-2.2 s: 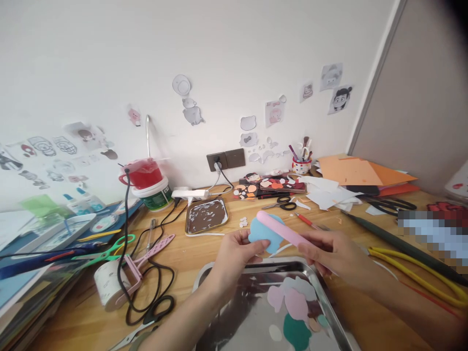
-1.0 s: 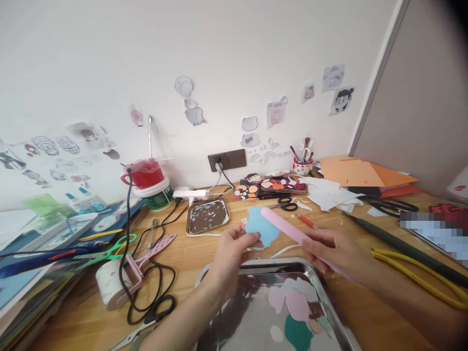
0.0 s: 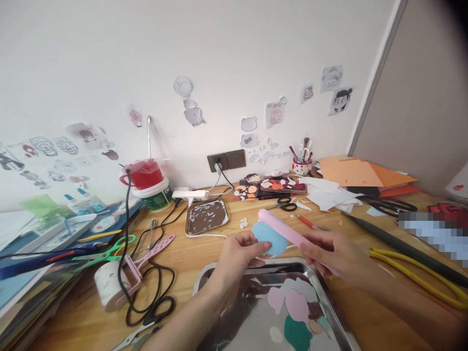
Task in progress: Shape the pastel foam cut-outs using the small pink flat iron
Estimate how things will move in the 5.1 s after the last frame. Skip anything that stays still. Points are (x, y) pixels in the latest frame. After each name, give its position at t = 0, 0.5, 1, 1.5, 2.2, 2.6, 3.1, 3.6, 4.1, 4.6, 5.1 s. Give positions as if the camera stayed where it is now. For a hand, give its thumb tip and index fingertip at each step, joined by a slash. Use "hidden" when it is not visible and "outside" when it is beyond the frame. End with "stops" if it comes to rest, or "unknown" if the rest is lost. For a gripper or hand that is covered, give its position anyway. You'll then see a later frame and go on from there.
light blue foam cut-out: (271, 237) (272, 235) (273, 235) (275, 228) (240, 198) (252, 209) (264, 218) (280, 231) (277, 229) (273, 226) (273, 224)
small pink flat iron: (296, 239) (302, 233) (297, 240) (300, 235) (318, 219) (309, 226) (304, 232) (291, 239) (295, 234) (314, 217) (294, 233)
left hand: (271, 242)/(268, 247) (269, 242)/(265, 248) (273, 243)/(267, 247) (269, 240)/(265, 244) (236, 215)/(234, 213) (250, 225)/(249, 225) (264, 236)/(262, 238) (274, 245)/(272, 250) (272, 247)/(272, 251) (264, 241)/(264, 243) (266, 241)/(266, 244)
right hand: (300, 243)/(301, 252) (304, 235)/(305, 248) (299, 245)/(308, 262) (303, 240)/(310, 257) (315, 223)/(313, 234) (315, 222)/(304, 234) (307, 233)/(302, 244) (302, 244)/(294, 246) (303, 237)/(295, 241) (315, 216)/(317, 236) (306, 239)/(292, 235)

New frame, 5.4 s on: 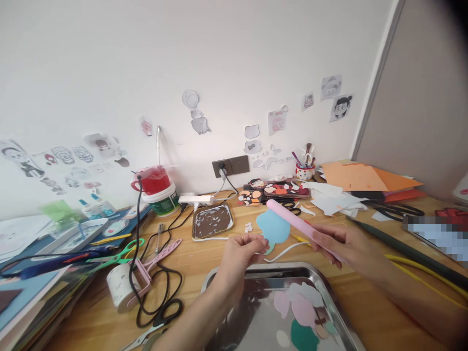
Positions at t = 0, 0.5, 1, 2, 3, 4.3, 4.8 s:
light blue foam cut-out: (273, 226) (275, 229) (271, 227) (269, 231) (273, 236) (272, 233) (274, 238)
small pink flat iron: (304, 229) (299, 236) (312, 223) (298, 237) (296, 241) (310, 225) (295, 243)
left hand: (268, 240)/(268, 244) (269, 245)/(270, 248) (265, 241)/(265, 245) (265, 240)/(265, 243) (274, 248)/(272, 251) (268, 241)/(265, 244) (276, 247)/(274, 247)
right hand: (312, 233)/(308, 242) (307, 241)/(297, 242) (316, 225)/(318, 243) (306, 242)/(309, 256) (304, 246)/(303, 257) (313, 228)/(317, 246) (304, 247)/(298, 255)

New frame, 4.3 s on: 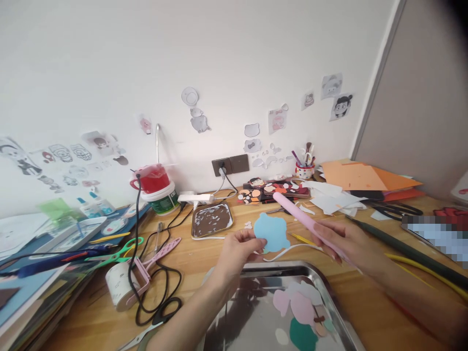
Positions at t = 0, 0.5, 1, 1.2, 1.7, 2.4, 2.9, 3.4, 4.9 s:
small pink flat iron: (310, 224) (295, 242) (308, 227) (294, 243) (310, 225) (298, 237) (296, 238) (294, 240) (309, 229)
left hand: (268, 240)/(265, 243) (275, 246)/(273, 246) (269, 241)/(268, 243) (271, 243)/(269, 246) (268, 240)/(265, 243) (276, 247)/(272, 251) (270, 241)/(267, 248) (273, 245)/(268, 245) (267, 243)/(265, 241)
right hand: (312, 227)/(316, 245) (304, 246)/(298, 254) (311, 231)/(309, 244) (305, 248)/(299, 253) (313, 227)/(317, 247) (304, 241)/(304, 252) (305, 243)/(299, 249) (304, 248)/(294, 248) (311, 232)/(316, 250)

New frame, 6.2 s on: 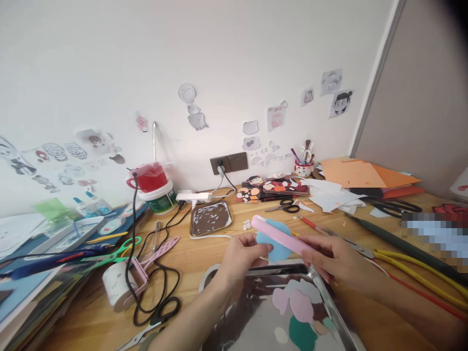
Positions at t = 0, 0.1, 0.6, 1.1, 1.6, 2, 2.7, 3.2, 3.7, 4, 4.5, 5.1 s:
light blue foam cut-out: (275, 240) (277, 243) (274, 238) (267, 231) (269, 229) (266, 228) (264, 227) (266, 227) (264, 225) (263, 226) (260, 219) (254, 216)
small pink flat iron: (291, 244) (291, 245) (302, 230) (306, 227) (294, 241) (294, 238) (296, 235) (295, 238) (304, 226) (305, 237) (313, 230) (322, 230)
left hand: (273, 246)/(273, 248) (275, 247)/(274, 250) (273, 247)/(272, 249) (263, 235)/(265, 238) (273, 243)/(269, 243) (267, 238)/(263, 240) (267, 241)/(261, 239) (269, 245)/(263, 242) (262, 239)/(260, 239) (259, 236)/(257, 235) (253, 230)/(251, 233) (248, 227)/(247, 229)
right hand: (302, 249)/(292, 249) (301, 252)/(289, 248) (307, 233)/(309, 249) (310, 232)/(312, 250) (304, 247)/(306, 260) (303, 243)/(302, 255) (303, 241)/(301, 251) (304, 244)/(301, 253) (308, 230)/(313, 245) (306, 234)/(312, 251) (314, 224)/(300, 237) (325, 219)/(308, 245)

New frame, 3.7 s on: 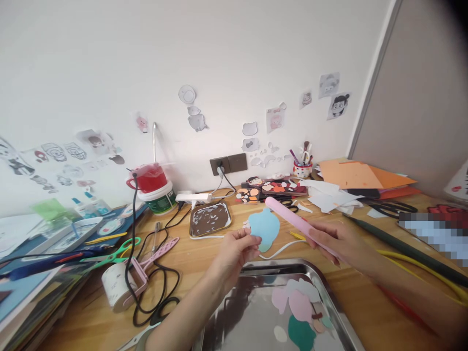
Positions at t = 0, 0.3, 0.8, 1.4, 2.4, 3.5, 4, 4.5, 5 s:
light blue foam cut-out: (264, 225) (262, 226) (259, 219) (254, 216) (260, 219) (265, 222) (265, 223) (266, 225) (261, 221)
small pink flat iron: (303, 226) (304, 237) (312, 230) (321, 230) (308, 242) (299, 244) (300, 244) (297, 245) (308, 240)
left hand: (262, 239)/(260, 239) (259, 236)/(257, 235) (253, 230)/(251, 233) (248, 227)/(246, 229) (247, 221)/(251, 230) (266, 235)/(265, 245) (266, 237)/(264, 247) (267, 238)/(265, 249) (258, 231)/(261, 236)
right hand: (307, 230)/(312, 245) (304, 233)/(311, 251) (313, 224)/(299, 237) (323, 219)/(307, 245) (303, 237)/(308, 255) (301, 244)/(311, 260) (299, 243)/(310, 260) (299, 246)/(310, 263) (302, 235)/(312, 254)

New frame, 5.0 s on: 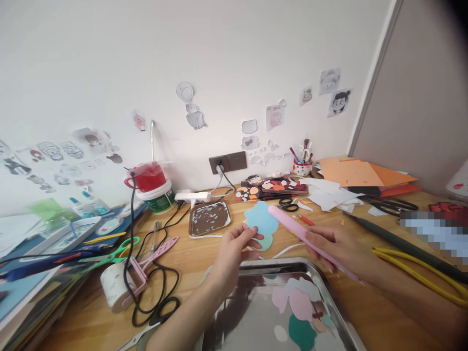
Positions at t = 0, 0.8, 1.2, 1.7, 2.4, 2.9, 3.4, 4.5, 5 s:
small pink flat iron: (309, 239) (302, 243) (300, 241) (300, 242) (306, 238) (299, 244) (299, 244) (312, 238) (298, 244)
left hand: (258, 230)/(261, 235) (269, 241)/(269, 242) (263, 237)/(264, 239) (262, 232)/(263, 236) (262, 232)/(261, 239) (266, 237)/(266, 243) (267, 239)/(266, 244) (254, 230)/(252, 230) (263, 233)/(265, 239)
right hand: (302, 234)/(313, 253) (300, 243)/(312, 262) (301, 242)/(312, 261) (300, 241)/(312, 262) (302, 235)/(310, 252) (300, 242)/(311, 261) (299, 243)/(312, 265) (305, 232)/(315, 254) (299, 243)/(311, 265)

